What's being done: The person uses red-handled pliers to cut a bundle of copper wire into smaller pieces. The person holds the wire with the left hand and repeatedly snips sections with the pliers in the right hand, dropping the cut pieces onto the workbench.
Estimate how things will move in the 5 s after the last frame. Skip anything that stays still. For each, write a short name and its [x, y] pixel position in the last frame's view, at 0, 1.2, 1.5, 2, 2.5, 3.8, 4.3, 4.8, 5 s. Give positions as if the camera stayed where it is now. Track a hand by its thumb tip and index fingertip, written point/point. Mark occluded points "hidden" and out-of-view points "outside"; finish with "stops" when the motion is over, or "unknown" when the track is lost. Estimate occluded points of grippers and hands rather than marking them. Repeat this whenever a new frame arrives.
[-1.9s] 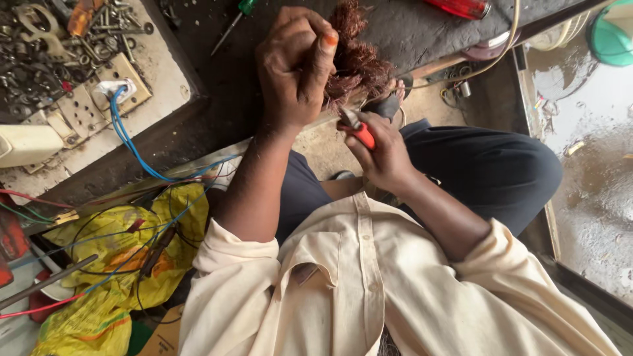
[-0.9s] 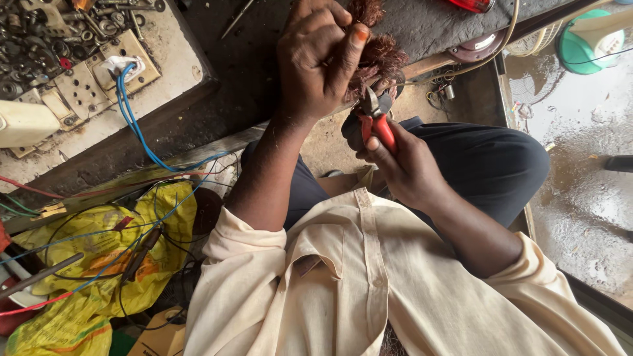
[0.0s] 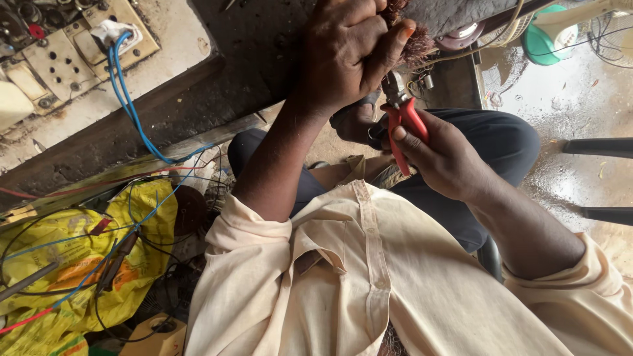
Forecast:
red-handled cutting pliers: [404, 117] [388, 111] [406, 120] [411, 96] [399, 108] [403, 109] [395, 100] [385, 97] [383, 96]
bundle of copper wire: [408, 40] [408, 26] [411, 22] [409, 25] [413, 33] [407, 40] [412, 41] [417, 35] [417, 35]
left hand: [413, 30]/[375, 50] outside/[368, 30] outside/[372, 31] outside/[368, 36] [402, 0]/[375, 32] [399, 10]/[366, 49] [404, 5]/[374, 45] outside/[378, 35] outside/[379, 22]
right hand: [397, 133]/[384, 127] [369, 124]/[368, 113] [392, 138]/[390, 128] [398, 118]/[403, 77] [388, 129]/[381, 116] [395, 126]/[388, 123] [379, 127]/[372, 118] [359, 122]/[362, 111] [354, 103]/[358, 93]

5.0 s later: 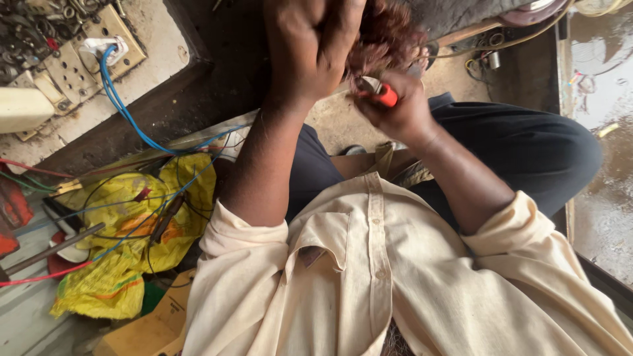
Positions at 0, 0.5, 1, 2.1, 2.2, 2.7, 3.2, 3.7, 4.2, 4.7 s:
red-handled cutting pliers: [381, 94] [374, 113] outside outside stops
bundle of copper wire: [384, 42] [377, 31] [382, 8] outside outside outside outside outside outside outside
left hand: outside/[345, 25] outside/[346, 22] outside/[343, 0] outside outside outside outside/[334, 0] outside outside outside/[347, 4]
right hand: [352, 98]/[358, 88] [367, 127]/[363, 110] [451, 45]/outside [364, 17]/outside [365, 12]/outside outside [381, 69]/[399, 53] [367, 66]/[367, 45] [391, 31]/[399, 19] [395, 24]/outside

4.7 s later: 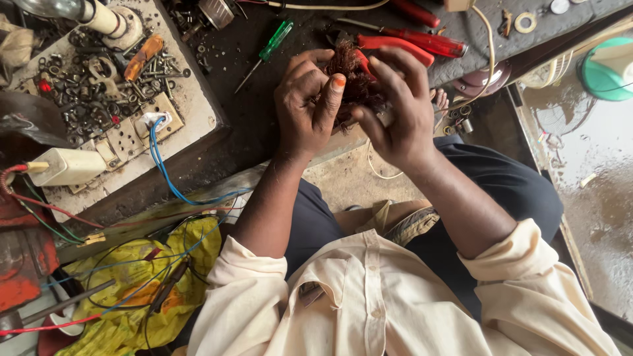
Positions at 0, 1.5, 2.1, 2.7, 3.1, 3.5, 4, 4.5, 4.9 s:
bundle of copper wire: [354, 83] [350, 75] [347, 79] [347, 85] [352, 84] [350, 90] [343, 80] [321, 62] [340, 63]
left hand: [342, 77]/[328, 99] [336, 69]/[330, 94] [334, 73]/[332, 76] [326, 70]/[328, 53] [326, 69]/[330, 49] [318, 78]/[340, 51] [315, 72]/[323, 56] [387, 133]/[360, 49] [389, 123]/[382, 54]
right hand: [358, 108]/[379, 66] [377, 94]/[385, 61] [364, 104]/[371, 68] [344, 76]/[342, 58] [363, 115]/[381, 75] [377, 97]/[379, 80] [371, 100]/[374, 78] [379, 99]/[373, 80] [365, 92]/[366, 65]

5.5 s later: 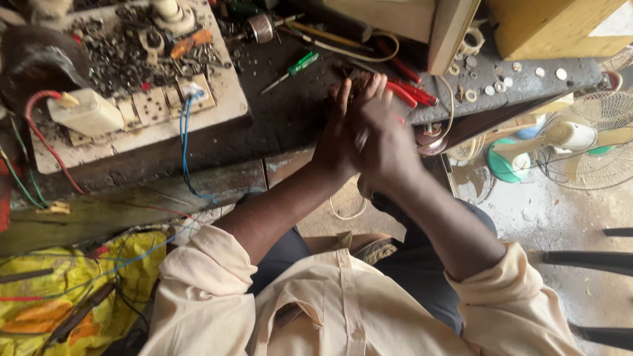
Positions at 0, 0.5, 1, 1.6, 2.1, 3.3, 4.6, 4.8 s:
left hand: [382, 122]/[386, 83] [383, 125]/[387, 84] [387, 126]/[385, 82] [386, 128]/[384, 85] [385, 134]/[384, 88] [369, 121]/[362, 86] [363, 123]/[360, 116] [362, 125]/[360, 116]
right hand: [346, 135]/[352, 120] [348, 136]/[349, 121] [349, 130]/[357, 107] [346, 129]/[358, 107] [363, 149]/[365, 136] [381, 99]/[382, 85] stops

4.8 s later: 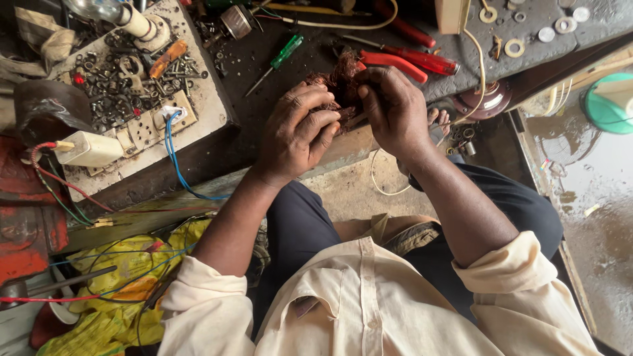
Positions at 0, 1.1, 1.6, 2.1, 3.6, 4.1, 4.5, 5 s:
bundle of copper wire: [341, 87] [348, 87] [340, 92] [338, 95] [349, 87] [352, 89] [353, 95] [354, 90]
left hand: [340, 125]/[334, 116] [333, 124]/[337, 95] [349, 135]/[352, 116] [334, 141]/[330, 137] [352, 124]/[320, 67] [348, 126]/[324, 66] [352, 129]/[327, 72] [354, 128]/[328, 73]
right hand: [362, 87]/[364, 77] [357, 93]/[350, 77] [353, 100]/[346, 82] [354, 102]/[352, 83] [383, 121]/[397, 106] [397, 112]/[406, 99] [394, 117]/[390, 74] [388, 112]/[388, 63]

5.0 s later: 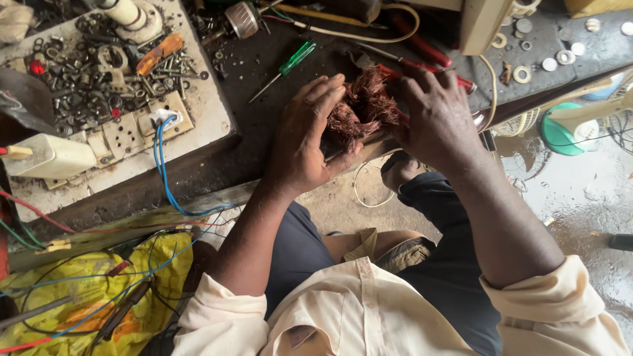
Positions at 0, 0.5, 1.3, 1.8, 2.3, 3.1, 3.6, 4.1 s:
red-handled cutting pliers: [392, 76] [435, 97] [388, 167] [391, 162] [387, 165] [400, 168] stops
bundle of copper wire: [364, 105] [361, 106] [364, 111] [361, 111] [362, 112] [366, 128] stops
left hand: [360, 144]/[339, 86] [358, 140]/[340, 86] [357, 141]/[341, 93] [356, 142]/[340, 94] [356, 149]/[342, 92] [422, 89]/[381, 88] [391, 63]/[375, 66] [391, 64]/[366, 73]
right hand: [390, 126]/[394, 77] [445, 151]/[448, 134] [387, 205]/[383, 204] [394, 194]/[382, 179] [373, 193]/[364, 181] [378, 189]/[370, 181] [380, 185]/[380, 173] [379, 196]/[375, 178]

